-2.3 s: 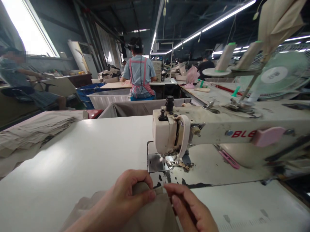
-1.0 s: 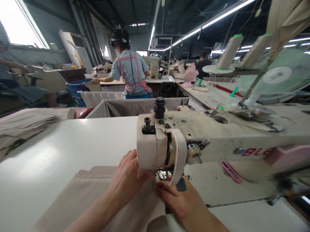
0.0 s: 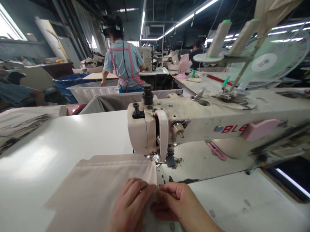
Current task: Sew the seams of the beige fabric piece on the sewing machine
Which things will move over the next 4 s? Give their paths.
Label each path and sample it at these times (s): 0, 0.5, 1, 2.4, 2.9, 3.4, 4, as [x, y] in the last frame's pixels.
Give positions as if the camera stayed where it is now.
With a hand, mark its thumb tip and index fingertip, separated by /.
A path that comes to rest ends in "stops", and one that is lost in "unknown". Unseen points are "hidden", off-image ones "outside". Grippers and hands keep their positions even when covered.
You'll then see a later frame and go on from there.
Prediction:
beige fabric piece: [104, 195] [103, 196] [102, 195] [102, 165] [108, 206] [109, 199] [115, 195]
left hand: [150, 198]/[159, 192] [156, 206]/[162, 201] [154, 207]/[160, 205] unknown
right hand: [153, 189]/[150, 197] [153, 196]/[153, 204] [163, 199]/[156, 192] [159, 186]/[147, 173] unknown

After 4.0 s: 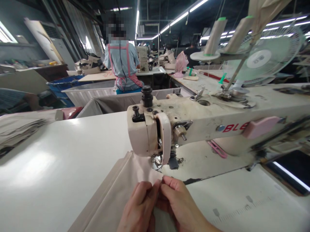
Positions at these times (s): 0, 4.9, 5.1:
beige fabric piece: [118, 200] [128, 151] [127, 146]
left hand: [150, 205]/[163, 179] [145, 176]/[156, 173] [143, 167]/[154, 166]
right hand: [155, 186]/[157, 187] [166, 185]/[154, 178] [167, 186]/[154, 178]

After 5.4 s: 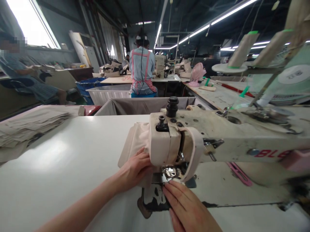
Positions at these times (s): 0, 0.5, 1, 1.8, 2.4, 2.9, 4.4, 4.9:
beige fabric piece: [139, 147] [118, 202] [122, 198] [123, 197] [119, 187] [116, 189] [113, 192] [113, 191]
left hand: [149, 164]/[152, 169] [148, 213]/[161, 197] [166, 187]/[175, 185] [168, 186]/[174, 188] [160, 179]/[159, 185] [158, 175]/[160, 180] [157, 191]/[162, 201] [165, 202]/[171, 194]
right hand: [175, 209]/[161, 192] outside/[166, 202] [170, 200]/[166, 188] [171, 190]/[166, 186] [170, 201]/[166, 186] [171, 206]/[161, 182] [180, 227]/[163, 203] [175, 225]/[160, 205]

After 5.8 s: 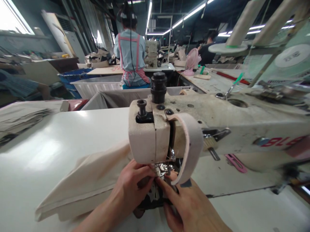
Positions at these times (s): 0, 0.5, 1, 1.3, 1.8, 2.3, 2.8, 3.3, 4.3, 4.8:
beige fabric piece: [97, 183] [97, 181] [98, 181] [98, 181] [99, 179] [96, 183] [95, 186] [98, 179] [101, 171] outside
left hand: [149, 176]/[155, 180] [152, 177]/[158, 179] [151, 176]/[158, 181] [152, 176]/[157, 182] [152, 175]/[156, 183] [151, 176]/[158, 181] [151, 174]/[157, 179] [151, 166]/[153, 175] [149, 164]/[152, 166] [114, 220]/[119, 206]
right hand: [172, 203]/[157, 181] [172, 204]/[158, 181] [174, 204]/[157, 178] [174, 205]/[156, 177] [177, 200]/[158, 177] [176, 192]/[158, 177] [176, 190]/[158, 175] [174, 192]/[157, 172] [173, 191]/[160, 181] outside/[132, 199]

